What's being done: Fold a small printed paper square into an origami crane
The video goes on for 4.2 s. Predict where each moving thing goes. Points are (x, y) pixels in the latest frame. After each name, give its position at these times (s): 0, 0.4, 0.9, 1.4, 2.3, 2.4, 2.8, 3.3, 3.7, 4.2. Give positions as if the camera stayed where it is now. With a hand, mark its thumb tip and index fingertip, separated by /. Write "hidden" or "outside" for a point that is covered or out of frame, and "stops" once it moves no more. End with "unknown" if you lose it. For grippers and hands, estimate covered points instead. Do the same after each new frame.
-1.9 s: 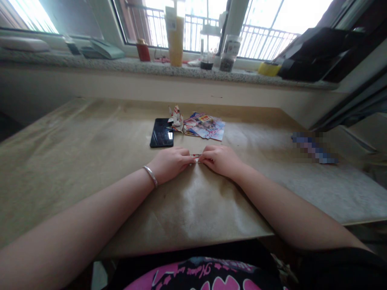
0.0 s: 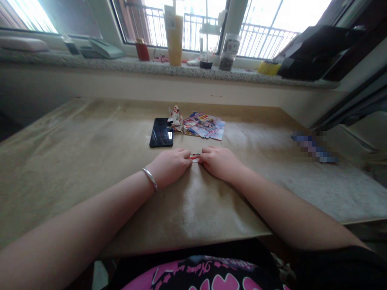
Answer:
left hand: (188, 165)/(186, 166) (186, 164)/(184, 167) (181, 164)/(178, 168) (187, 165)/(195, 162) (186, 166)/(188, 166) (185, 166)/(186, 167) (184, 164)/(185, 164) (187, 160)/(194, 149) (190, 161)/(194, 158) (187, 161)/(190, 161)
right hand: (202, 161)/(201, 163) (206, 161)/(205, 163) (211, 162)/(208, 165) (209, 161)/(207, 162) (204, 163)/(205, 164) (204, 163)/(206, 164) (204, 161)/(205, 162) (199, 163)/(200, 160) (200, 161)/(200, 160) (199, 159)/(200, 161)

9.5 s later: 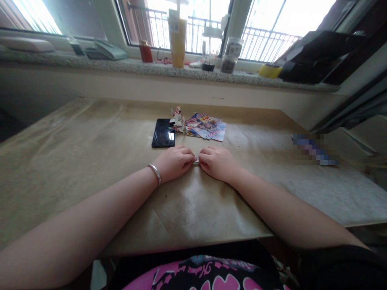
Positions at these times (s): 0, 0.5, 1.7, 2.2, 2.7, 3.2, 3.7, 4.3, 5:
left hand: (193, 162)/(194, 163) (194, 165)/(194, 167) (193, 167)/(196, 164) (192, 164)/(195, 162) (192, 163)/(194, 162) (192, 164)/(194, 162) (193, 167)/(194, 163) (193, 162)/(188, 163) (172, 143)/(176, 136)

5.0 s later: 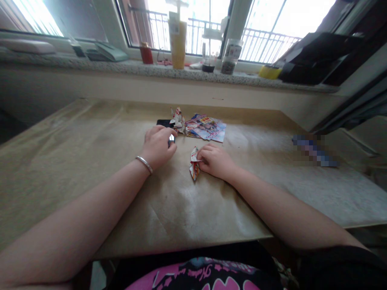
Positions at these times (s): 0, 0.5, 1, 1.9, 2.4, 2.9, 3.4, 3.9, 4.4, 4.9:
left hand: (173, 143)/(176, 137) (169, 142)/(170, 134) (194, 165)/(191, 162) (192, 157)/(189, 160) (193, 157)/(190, 159) (193, 157)/(194, 153) (192, 160)/(196, 151) (192, 160)/(191, 161) (193, 159)/(191, 161) (196, 160)/(190, 163)
right hand: (200, 162)/(200, 163) (199, 163)/(199, 163) (199, 162)/(199, 163) (199, 157)/(201, 161) (198, 158)/(202, 154) (197, 160)/(194, 157) (198, 160)/(197, 150) (198, 161)/(199, 161) (198, 160)/(199, 161) (201, 156)/(202, 158)

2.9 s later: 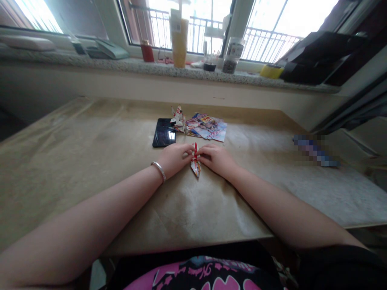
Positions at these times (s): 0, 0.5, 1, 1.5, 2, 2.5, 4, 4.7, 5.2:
left hand: (193, 156)/(195, 153) (193, 159)/(197, 150) (193, 159)/(192, 160) (194, 158)/(191, 160) (197, 159)/(191, 162) (195, 161)/(197, 158) (193, 166)/(200, 160) (184, 143)/(182, 144) (180, 132)/(161, 116)
right hand: (198, 159)/(195, 156) (199, 159)/(198, 150) (199, 160)/(200, 160) (199, 159)/(200, 161) (201, 156)/(203, 157) (201, 155)/(203, 156) (206, 160)/(202, 162) (199, 161)/(203, 164) (200, 161)/(202, 164)

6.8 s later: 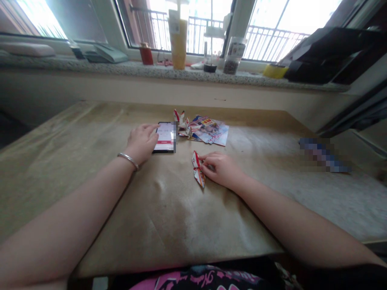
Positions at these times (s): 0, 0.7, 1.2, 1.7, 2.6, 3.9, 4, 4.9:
right hand: (202, 168)/(203, 173) (206, 165)/(203, 167) (206, 166)/(202, 167) (199, 172)/(199, 166) (203, 168)/(206, 167) (208, 167)/(202, 164) (205, 165)/(202, 164) (205, 164)/(205, 166)

